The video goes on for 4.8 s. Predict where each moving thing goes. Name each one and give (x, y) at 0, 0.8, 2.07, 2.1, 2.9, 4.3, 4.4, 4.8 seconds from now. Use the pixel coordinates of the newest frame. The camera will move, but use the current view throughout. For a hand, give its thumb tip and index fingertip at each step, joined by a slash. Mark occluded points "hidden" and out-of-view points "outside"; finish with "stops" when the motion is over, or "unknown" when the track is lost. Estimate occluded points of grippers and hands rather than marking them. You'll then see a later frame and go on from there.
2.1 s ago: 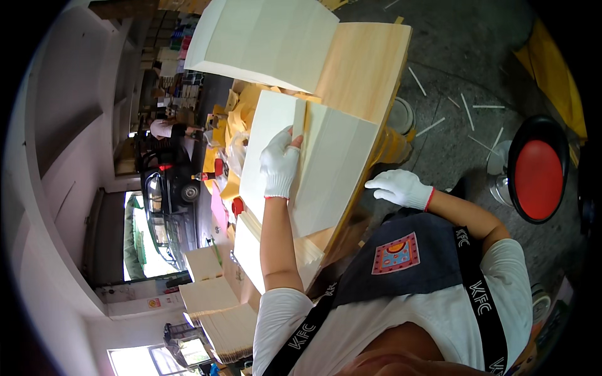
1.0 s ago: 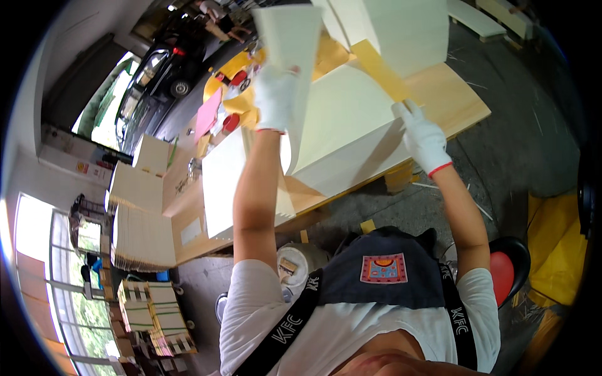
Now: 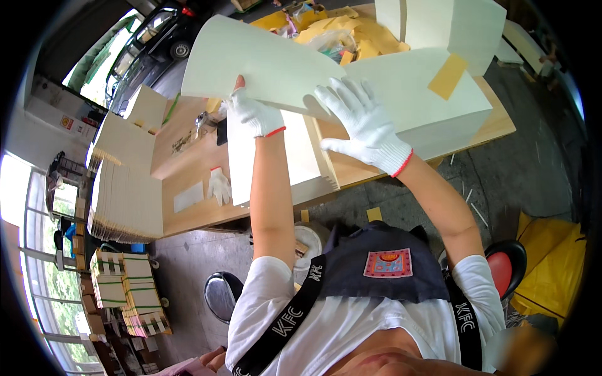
bundle of white paper sheets: (265, 68) (244, 102) (269, 141) (269, 142) (285, 109) stops
left hand: (237, 78)/(242, 63) (202, 136)/(185, 118) (246, 205)/(240, 197) (246, 205)/(239, 197) (295, 141)/(292, 125) (465, 108)/(470, 100) stops
right hand: (327, 142)/(324, 88) (289, 78)/(295, 60) (332, 175)/(309, 161) (333, 175)/(309, 161) (323, 189)/(311, 163) (448, 183)/(448, 168) stops

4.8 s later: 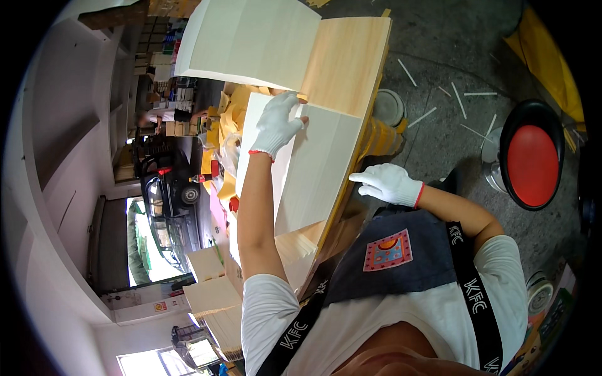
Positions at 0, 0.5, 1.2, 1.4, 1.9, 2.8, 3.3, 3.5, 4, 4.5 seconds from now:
left hand: (303, 119)/(301, 102) (303, 119)/(299, 101) (304, 119)/(300, 102) (303, 119)/(300, 102) (304, 119)/(300, 102) (304, 119)/(300, 102) (305, 119)/(300, 102) (306, 120)/(300, 102) (295, 118)/(293, 102) (287, 135)/(265, 105)
right hand: (361, 192)/(353, 177) (362, 194)/(353, 179) (364, 194)/(356, 180) (365, 193)/(356, 179) (365, 193)/(356, 179) (366, 193)/(357, 180) (366, 193)/(357, 179) (366, 192)/(357, 179) (367, 191)/(359, 177) (287, 132)/(285, 137)

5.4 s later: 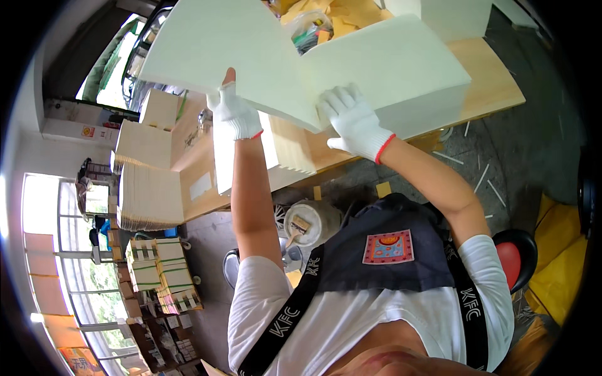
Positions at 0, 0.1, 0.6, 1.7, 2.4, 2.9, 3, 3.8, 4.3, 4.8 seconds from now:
bundle of white paper sheets: (235, 55) (234, 58) (230, 65) (244, 40) (244, 41) (216, 66) (215, 74) (212, 92) (220, 100) (232, 102)
left hand: (232, 70)/(220, 55) (227, 78)/(213, 63) (230, 73)/(221, 69) (246, 59)/(246, 48) (258, 54)/(249, 40) (221, 97)/(221, 85) (221, 102)/(221, 91) (217, 125)/(220, 103) (222, 117)/(223, 107) (213, 121)/(218, 105)
right hand: (331, 133)/(321, 102) (328, 129)/(320, 100) (348, 138)/(349, 120) (360, 138)/(363, 112) (325, 60)/(322, 44) (228, 91)/(217, 63) (232, 90)/(221, 63) (244, 116)/(234, 88) (298, 95)/(294, 80) (318, 96)/(314, 85)

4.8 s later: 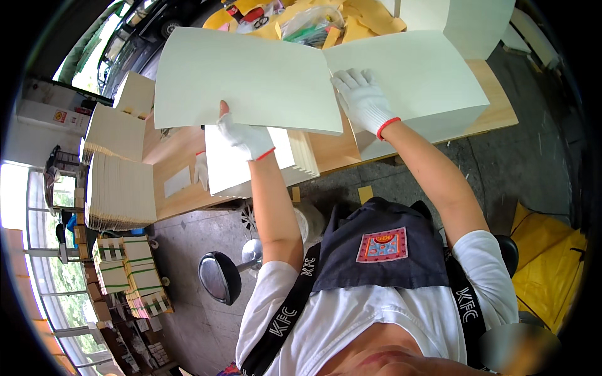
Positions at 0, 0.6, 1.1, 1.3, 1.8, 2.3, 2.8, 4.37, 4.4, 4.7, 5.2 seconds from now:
bundle of white paper sheets: (246, 83) (180, 104) (210, 115) (243, 124) (237, 131) (236, 132) (244, 120) stops
bundle of white paper sheets: (409, 75) (409, 75) (409, 75) (409, 75) (409, 75) (409, 75) (409, 75) (391, 62) stops
left hand: (221, 103)/(227, 84) (169, 122)/(166, 97) (177, 152)/(169, 140) (214, 158)/(204, 151) (222, 191)/(214, 176) (221, 191)/(212, 185) (218, 195)/(211, 179) (446, 87)/(445, 75) (445, 87)/(445, 75) (448, 98)/(456, 87) (447, 104)/(454, 84)
right hand: (340, 94)/(337, 81) (254, 114)/(226, 101) (240, 100)/(245, 80) (271, 122)/(285, 101) (295, 168)/(283, 142) (300, 163)/(283, 152) (294, 165)/(280, 160) (425, 172)/(421, 159) (424, 172)/(420, 159) (426, 171)/(421, 158) (423, 175)/(419, 163)

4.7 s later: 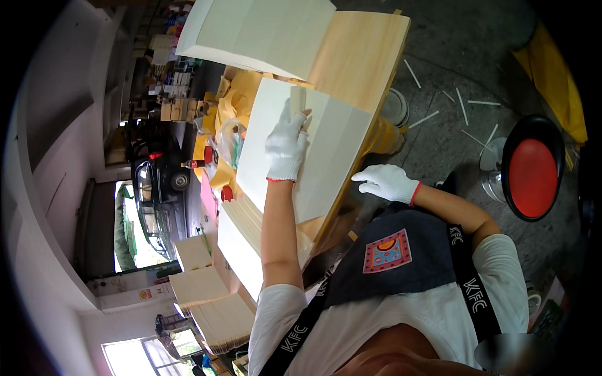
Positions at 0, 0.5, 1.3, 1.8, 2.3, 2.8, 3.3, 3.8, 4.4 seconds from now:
bundle of white paper sheets: (268, 141) (266, 142) (275, 145) (204, 166) (204, 229) (207, 225) (179, 266) (220, 249) (244, 252)
left hand: (309, 129)/(305, 111) (315, 133)/(302, 113) (304, 140)/(288, 116) (210, 180)/(194, 176) (202, 252)/(190, 251) (194, 247)/(189, 245) (180, 285)/(170, 286) (222, 288)/(208, 284) (268, 290)/(256, 285)
right hand: (363, 188)/(356, 177) (366, 191)/(359, 181) (331, 149)/(307, 120) (334, 144)/(311, 123) (297, 226)/(272, 200) (303, 221)/(275, 193) (222, 258)/(198, 266) (214, 242)/(212, 224) (279, 261)/(259, 253)

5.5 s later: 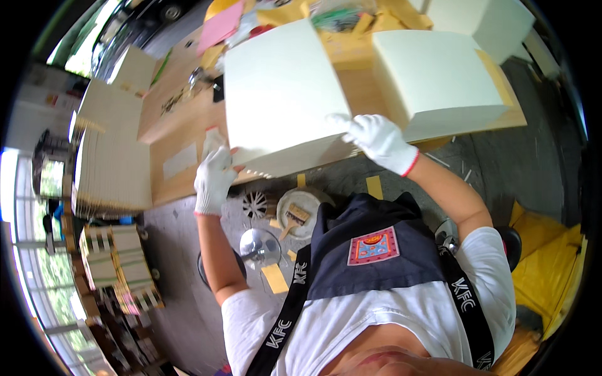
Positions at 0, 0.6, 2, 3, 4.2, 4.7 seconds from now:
bundle of white paper sheets: (282, 94) (309, 72) stops
bundle of white paper sheets: (437, 70) (437, 70) (440, 57) (447, 58) (441, 58) (434, 52)
left hand: (240, 167)/(232, 153) (481, 92)/(489, 92) (473, 87)/(470, 78) (475, 99)/(481, 88) (465, 88)/(480, 65) (465, 68)/(462, 51)
right hand: (350, 138)/(332, 116) (432, 157)/(436, 134) (466, 160)/(462, 146) (464, 160)/(460, 148) (464, 105)/(473, 86) (469, 111)/(476, 90)

